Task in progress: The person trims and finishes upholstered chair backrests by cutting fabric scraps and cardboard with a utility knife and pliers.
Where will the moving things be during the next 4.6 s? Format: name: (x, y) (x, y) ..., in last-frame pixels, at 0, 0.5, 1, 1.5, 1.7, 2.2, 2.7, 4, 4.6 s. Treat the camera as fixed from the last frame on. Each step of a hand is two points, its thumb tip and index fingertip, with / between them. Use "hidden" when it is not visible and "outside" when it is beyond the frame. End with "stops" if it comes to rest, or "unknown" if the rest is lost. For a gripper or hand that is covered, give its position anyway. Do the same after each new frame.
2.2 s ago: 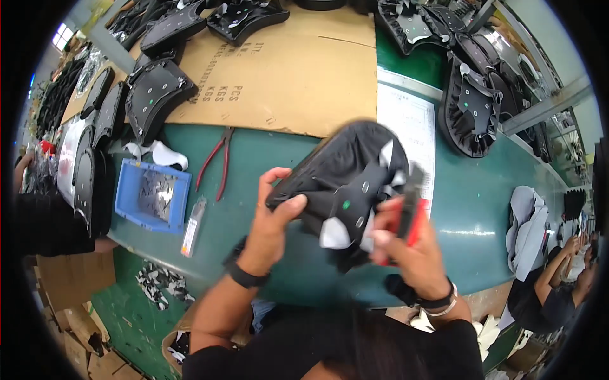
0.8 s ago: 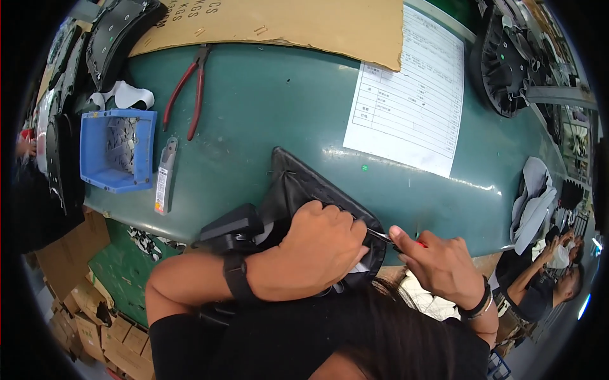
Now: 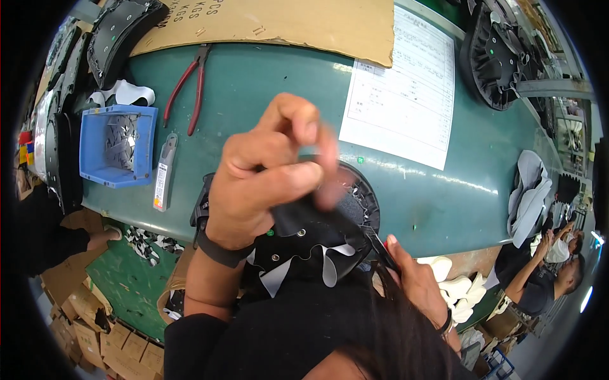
red utility knife: (385, 255) (381, 256) (360, 171) (381, 211) (380, 225) (380, 212) (368, 201) (357, 202) (359, 189)
black upholstered chair backrest: (314, 228) (306, 216) (285, 205) (285, 197) (282, 197) (269, 187) (266, 185) (251, 161) (253, 163)
left hand: (313, 176)/(289, 188) (305, 146)/(284, 163) (314, 158)/(302, 156) (332, 205)/(314, 202) (346, 200)/(317, 202) (349, 204)/(324, 200) (335, 177)/(316, 181) (320, 209)/(285, 201) (242, 156)/(219, 158)
right hand: (383, 273)/(391, 235) (378, 271)/(388, 236) (378, 196)/(363, 156) (384, 230)/(378, 192) (380, 244)/(374, 207) (386, 231)/(372, 194) (369, 225)/(376, 186) (363, 223)/(352, 180) (370, 215)/(361, 175)

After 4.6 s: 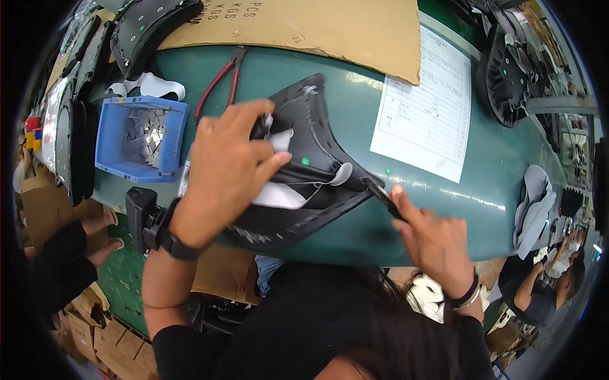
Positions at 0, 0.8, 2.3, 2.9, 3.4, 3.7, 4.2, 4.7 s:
red utility knife: (388, 201) (371, 220) (395, 184) outside (332, 100) (474, 163) (422, 218) (424, 252)
black upholstered chair backrest: (285, 171) (303, 193) (315, 180) (133, 10) stops
black upholstered chair backrest: hidden hidden outside outside (322, 11) (384, 237) (350, 233) (351, 228)
left hand: (286, 163)/(260, 163) (351, 149)/(328, 163) (262, 178)/(252, 160) (302, 101)/(308, 108) (299, 95)/(288, 81) (340, 179)/(353, 142) (348, 248)/(363, 218) (348, 246)/(362, 224)
right hand: (397, 226)/(392, 188) (364, 236)/(380, 193) (377, 184)/(386, 168) outside (334, 112)/(332, 79) (458, 170)/(458, 152) (416, 234)/(420, 202) (427, 265)/(414, 239)

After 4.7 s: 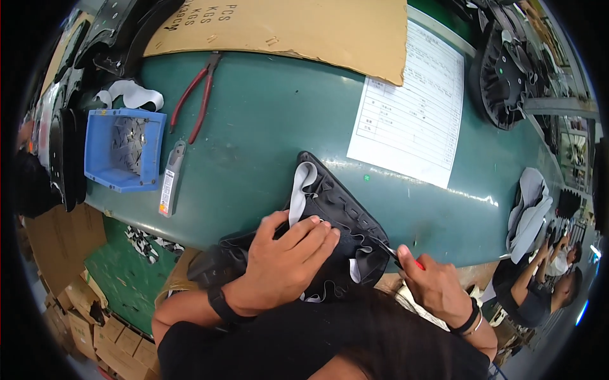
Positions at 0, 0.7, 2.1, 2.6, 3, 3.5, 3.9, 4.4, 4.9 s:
red utility knife: (404, 259) (388, 251) (374, 258) (378, 194) (380, 256) (381, 269) (382, 231) (375, 252) (371, 195)
black upholstered chair backrest: (319, 237) (331, 237) (314, 260) (286, 218) (288, 216) (301, 219) (277, 197) (280, 193) (265, 197)
black and grey fabric trim strip: hidden hidden (328, 224) (319, 172) (271, 189) (335, 196) (333, 185) (344, 185) (314, 200)
left hand: (322, 252)/(336, 231) (368, 248)/(342, 246) (322, 173)/(292, 194) (337, 177)/(311, 178) (286, 136)/(293, 171) (354, 221)/(334, 221) (351, 225)/(336, 212) (332, 205)/(299, 207) (345, 179)/(326, 176)
right hand: (409, 272)/(394, 246) (393, 274)/(390, 240) (376, 270)/(385, 239) (385, 215)/(377, 175) (379, 264)/(380, 228) (380, 276)/(384, 242) (391, 252)/(387, 216) (370, 266)/(376, 231) (374, 213)/(377, 173)

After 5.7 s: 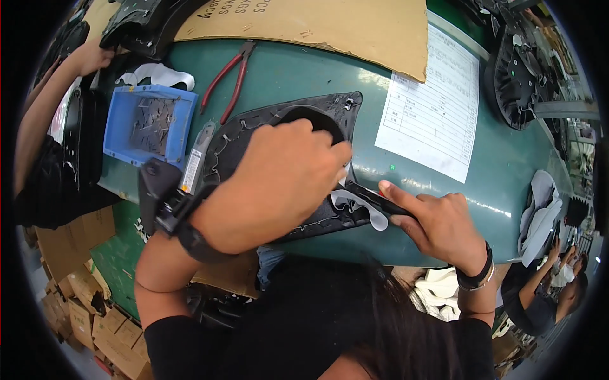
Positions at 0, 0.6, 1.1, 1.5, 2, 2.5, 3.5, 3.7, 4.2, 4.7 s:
red utility knife: (383, 203) (383, 245) (393, 205) (383, 232) (384, 217) (365, 251) outside outside (494, 31) (413, 182)
black upholstered chair backrest: (285, 166) (291, 173) (286, 202) (299, 213) (294, 206) outside stops
black upholstered chair backrest: hidden hidden hidden hidden hidden hidden outside outside outside (413, 101)
black and grey fabric trim strip: (324, 133) (333, 162) (335, 156) (265, 155) (294, 198) (191, 163) hidden hidden hidden hidden
left hand: (346, 182)/(332, 171) (335, 168)/(309, 177) (336, 222)/(312, 209) (262, 65)/(265, 127) (362, 217)/(338, 216) (156, 143)/(184, 151) (235, 16)/(245, 23) (329, 104)/(324, 110) (345, 109)/(338, 112) (360, 105)/(334, 93)
right hand: (397, 223)/(385, 182) (381, 261)/(387, 223) (409, 224)/(393, 187) (375, 250)/(386, 207) (376, 235)/(388, 193) (353, 268)/(368, 229) outside outside (488, 16)/(486, 16) (390, 190)/(383, 164)

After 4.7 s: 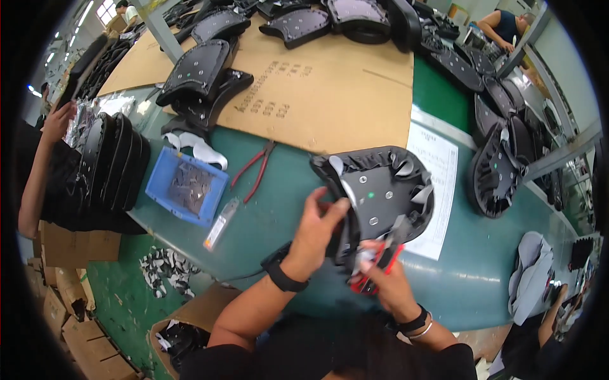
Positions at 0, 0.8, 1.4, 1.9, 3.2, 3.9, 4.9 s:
red utility knife: (383, 258) (385, 279) (399, 310) (397, 297) (388, 309) (375, 262) (380, 324)
black upholstered chair backrest: (379, 198) (325, 285) (330, 285) (327, 285) (320, 278) (319, 280) (322, 283)
left hand: (343, 201)/(329, 189) (334, 293)/(343, 276) (331, 293)/(342, 278) (358, 306)/(342, 301) (367, 277)/(354, 278) (326, 250)/(315, 252) (344, 265)/(332, 272)
right hand: (362, 263)/(361, 244) (381, 291)/(385, 264) (410, 325)/(389, 297) (402, 314)/(397, 281) (395, 326)/(397, 295) (387, 276)/(374, 246) (379, 334)/(381, 303)

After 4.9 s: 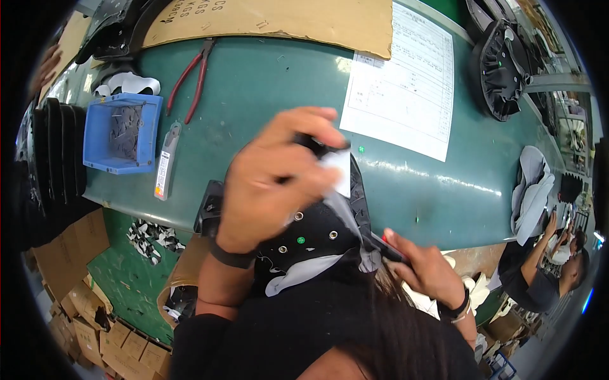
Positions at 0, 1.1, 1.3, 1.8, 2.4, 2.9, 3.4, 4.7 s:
red utility knife: (388, 250) (387, 212) (379, 212) (387, 226) (367, 201) (349, 215) (363, 223) (365, 219)
black upholstered chair backrest: (306, 214) (280, 186) (272, 193) (275, 192) (272, 198) (269, 197) (260, 185) (267, 190)
left hand: (336, 179)/(319, 191) (352, 199)/(337, 204) (357, 196)/(336, 201) (336, 178)/(307, 191) (323, 184)/(305, 184) (320, 180)/(299, 192) (317, 206)/(298, 207) (280, 177)/(239, 187)
right hand: (389, 262)/(388, 223) (388, 231)/(394, 193) (374, 236)/(387, 195) (367, 237)/(396, 202) (362, 220)/(376, 180) (351, 234)/(356, 193) (371, 239)/(357, 202) (365, 239)/(377, 198)

